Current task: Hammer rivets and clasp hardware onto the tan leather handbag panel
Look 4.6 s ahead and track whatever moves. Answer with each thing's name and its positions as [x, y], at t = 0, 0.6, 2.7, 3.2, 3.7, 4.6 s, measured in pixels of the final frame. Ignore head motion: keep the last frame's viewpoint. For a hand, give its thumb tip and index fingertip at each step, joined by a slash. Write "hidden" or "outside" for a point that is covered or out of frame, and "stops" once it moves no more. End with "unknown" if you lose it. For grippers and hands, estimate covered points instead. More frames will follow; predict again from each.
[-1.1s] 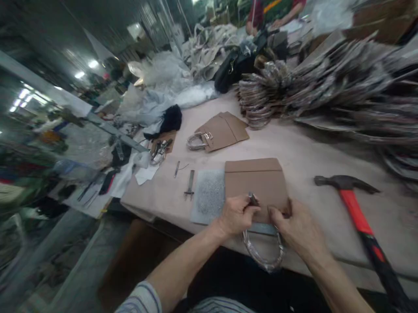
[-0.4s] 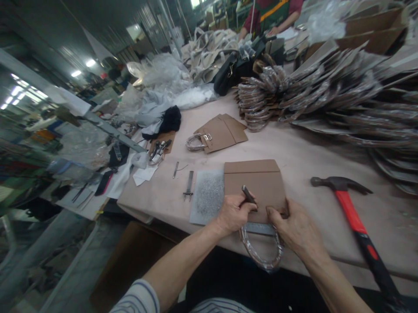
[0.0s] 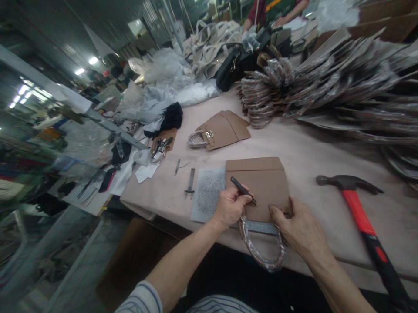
red-handled claw hammer: [361, 217] [361, 217] [387, 208] hidden hidden [351, 211]
flat metal chisel punch: [242, 189] [250, 193] [260, 203] [260, 200] [261, 202] [183, 163]
left hand: [250, 197]/[248, 191] [256, 202]/[258, 200] [261, 209]/[264, 206] [260, 209]/[264, 203] [262, 209]/[265, 205] [190, 169]/[192, 172]
right hand: [273, 206]/[281, 206] [273, 206]/[281, 206] [365, 218]/[358, 225] unknown

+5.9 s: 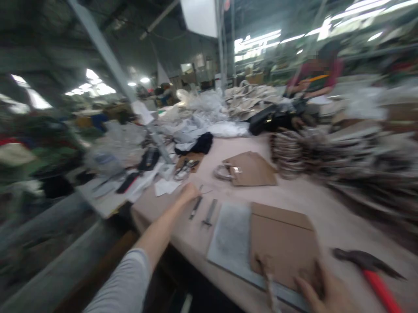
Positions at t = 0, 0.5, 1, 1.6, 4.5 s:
red-handled claw hammer: [381, 290] [381, 290] [381, 290] [381, 290] outside
thin metal hole punch: [200, 187] [189, 189] [176, 192] [271, 247] [282, 260]

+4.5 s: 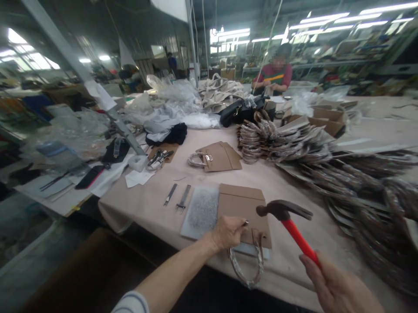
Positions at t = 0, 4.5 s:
red-handled claw hammer: [302, 243] [290, 220]
tan handbag panel with silver clasp: [216, 157] [229, 169]
thin metal hole punch: [246, 223] [192, 189]
left hand: [243, 228]/[245, 230] [227, 185]/[226, 183]
right hand: [298, 261]/[305, 268] [241, 220]/[240, 216]

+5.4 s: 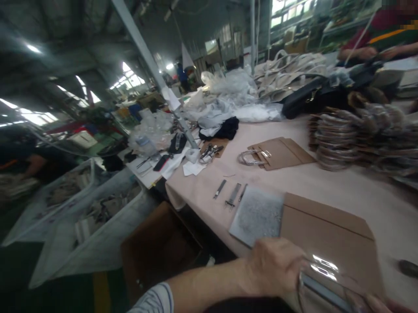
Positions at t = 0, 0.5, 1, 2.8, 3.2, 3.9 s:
T-shaped metal punch: [234, 195] [234, 195] [234, 195] [276, 224] [278, 225] [286, 231]
left hand: [301, 260]/[299, 257] [222, 195]/[217, 190] [231, 194]/[225, 194] [286, 237]/[287, 233] [287, 238]/[288, 235] [293, 243]/[294, 241]

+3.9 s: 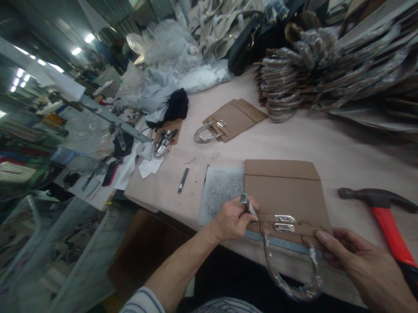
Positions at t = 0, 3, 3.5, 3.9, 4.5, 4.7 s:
red-handled claw hammer: [393, 237] hidden hidden [400, 229] [414, 256] [414, 256]
tan handbag panel with silver clasp: [285, 200] [286, 206] [286, 206] [286, 206] [286, 206] [276, 201]
T-shaped metal punch: [248, 204] [261, 205] [260, 209] [257, 213] [232, 192] [265, 202]
left hand: [256, 215]/[256, 212] [260, 221]/[261, 221] [258, 221]/[262, 219] [258, 224]/[263, 221] [250, 203]/[249, 198] [281, 218]/[279, 210]

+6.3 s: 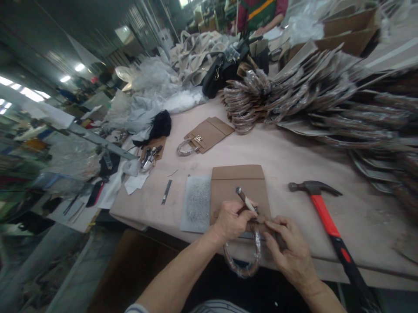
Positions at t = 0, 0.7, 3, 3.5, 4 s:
red-handled claw hammer: [328, 223] [328, 223] hidden hidden [375, 243]
T-shaped metal punch: [247, 201] [253, 209] [262, 210] [265, 208] [262, 214]
left hand: [253, 211]/[257, 207] [258, 218]/[261, 216] [262, 221]/[260, 224] [263, 222]/[262, 225] [262, 223]/[266, 226]

